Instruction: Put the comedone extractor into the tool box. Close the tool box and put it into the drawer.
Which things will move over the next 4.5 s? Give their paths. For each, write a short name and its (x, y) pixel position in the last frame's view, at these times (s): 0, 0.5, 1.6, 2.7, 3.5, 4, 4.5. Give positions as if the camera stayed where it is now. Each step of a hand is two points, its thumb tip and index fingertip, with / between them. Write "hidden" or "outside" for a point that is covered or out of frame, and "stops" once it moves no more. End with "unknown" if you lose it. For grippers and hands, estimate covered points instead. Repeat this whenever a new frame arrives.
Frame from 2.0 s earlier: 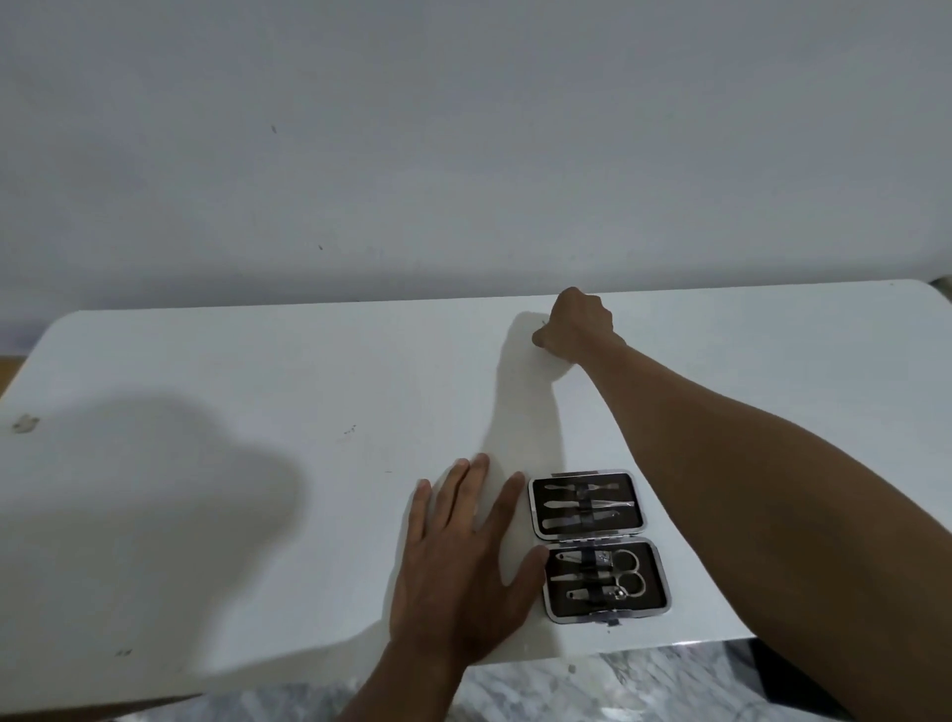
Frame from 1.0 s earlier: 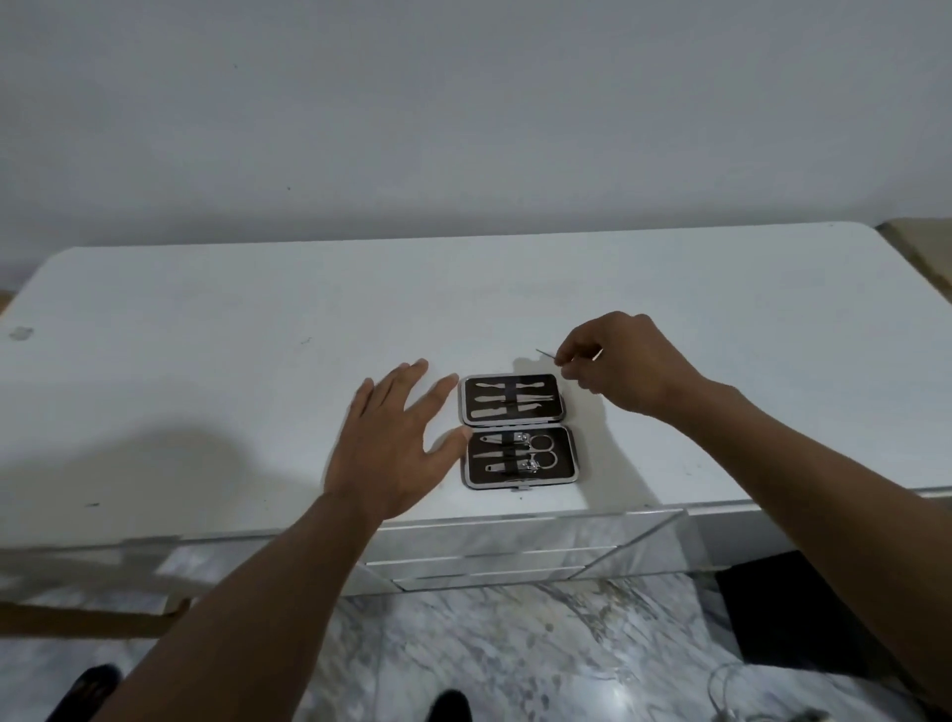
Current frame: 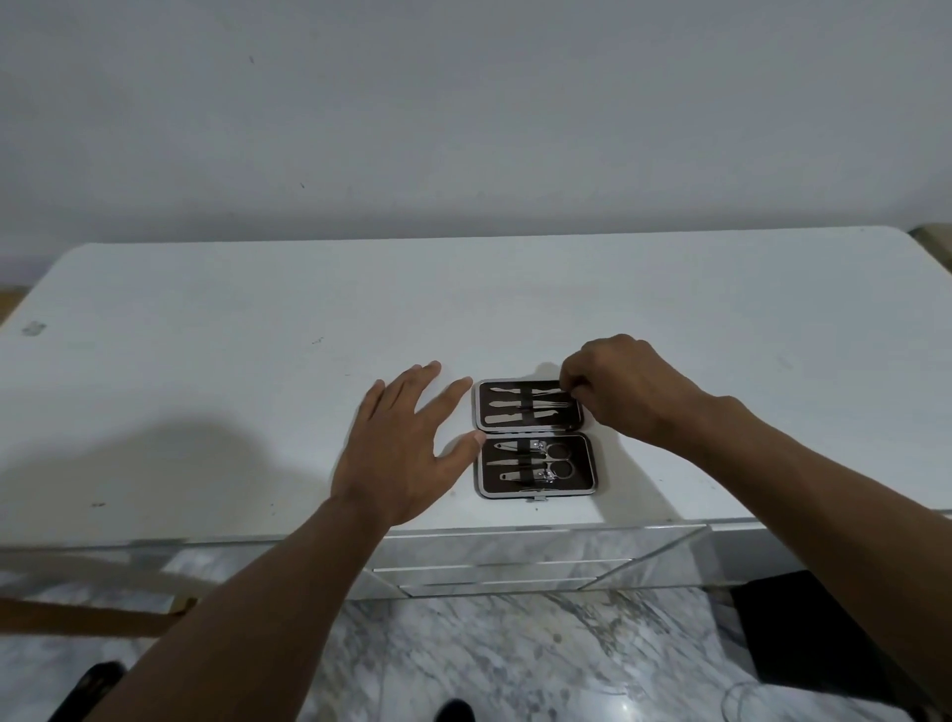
thin metal comedone extractor: (558, 393) (540, 394) (536, 393) (545, 390) stops
brown checkered manicure tool box: (534, 438) (534, 438) (534, 438) (534, 438) (527, 426) stops
left hand: (476, 429)/(462, 375) (475, 428)/(462, 375) (473, 429)/(462, 375) (473, 436)/(466, 383) (468, 417)/(468, 427) (474, 424)/(489, 400) (471, 426)/(487, 390)
right hand: (588, 383)/(569, 391) (573, 389)/(550, 394) (559, 384)/(538, 394) (586, 438)/(577, 413) (592, 420)/(569, 423) (591, 434)/(562, 426) (572, 422)/(568, 390)

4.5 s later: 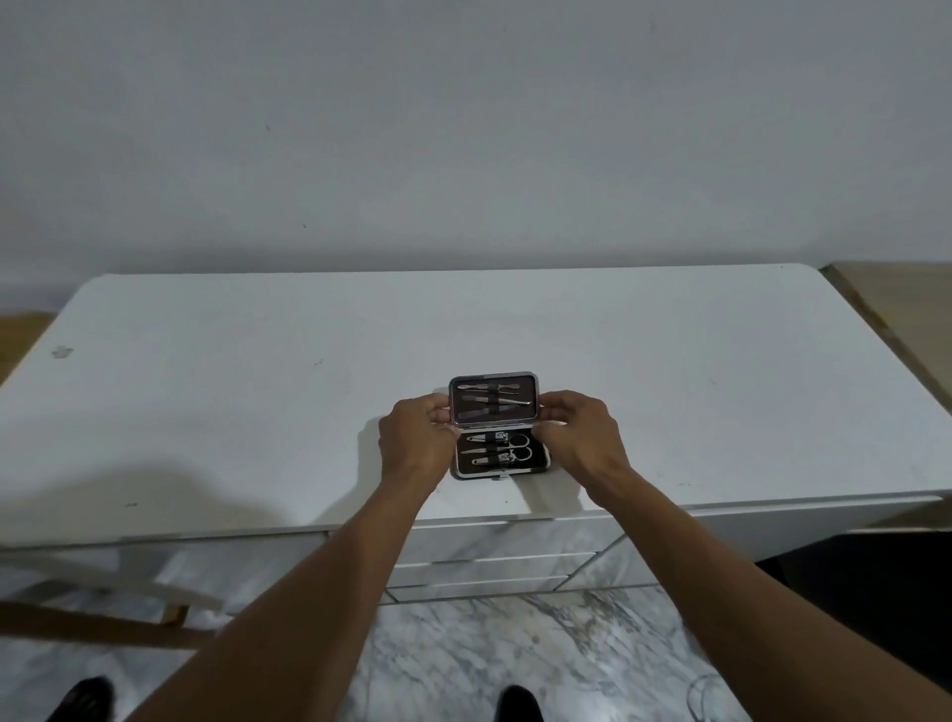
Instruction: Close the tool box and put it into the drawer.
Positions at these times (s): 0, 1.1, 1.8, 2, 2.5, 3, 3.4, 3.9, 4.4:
brown checkered manicure tool box: (497, 427) (499, 449) stops
white drawer: (498, 540) (498, 540) (498, 540) (498, 540) (489, 542) (495, 578) (503, 673) outside outside
left hand: (452, 434)/(465, 404) (463, 470)/(457, 444) (466, 476)/(460, 442) (474, 550)/(480, 529) (469, 588)/(441, 525) (462, 607)/(449, 554) outside/(448, 660) outside (451, 638)/(423, 562)
right hand: (535, 429)/(532, 403) (534, 464)/(540, 438) (535, 477)/(535, 443) (534, 550)/(536, 528) (517, 576)/(527, 510) (520, 594)/(538, 549) outside/(558, 650) outside (529, 619)/(542, 589)

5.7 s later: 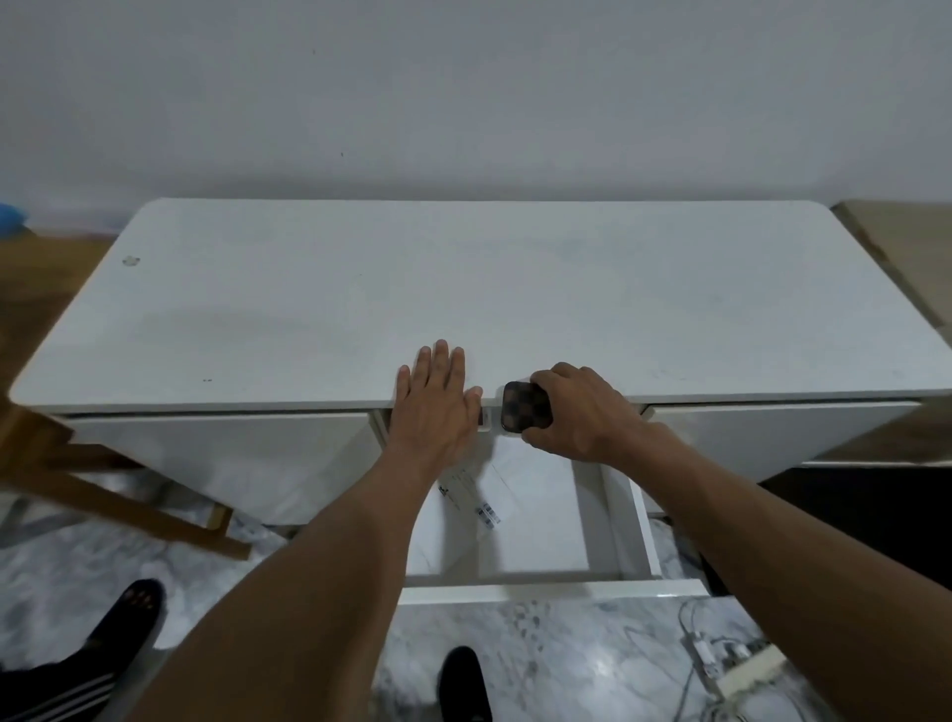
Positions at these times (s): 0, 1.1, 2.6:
brown checkered manicure tool box: (535, 406) (495, 456) (525, 538)
white drawer: (513, 592) (513, 592) (524, 609)
left hand: (471, 385)/(455, 346) (468, 387)/(450, 351) (501, 690)/(473, 593)
right hand: (526, 433)/(536, 395) (492, 481)/(494, 439) (563, 652)/(580, 577)

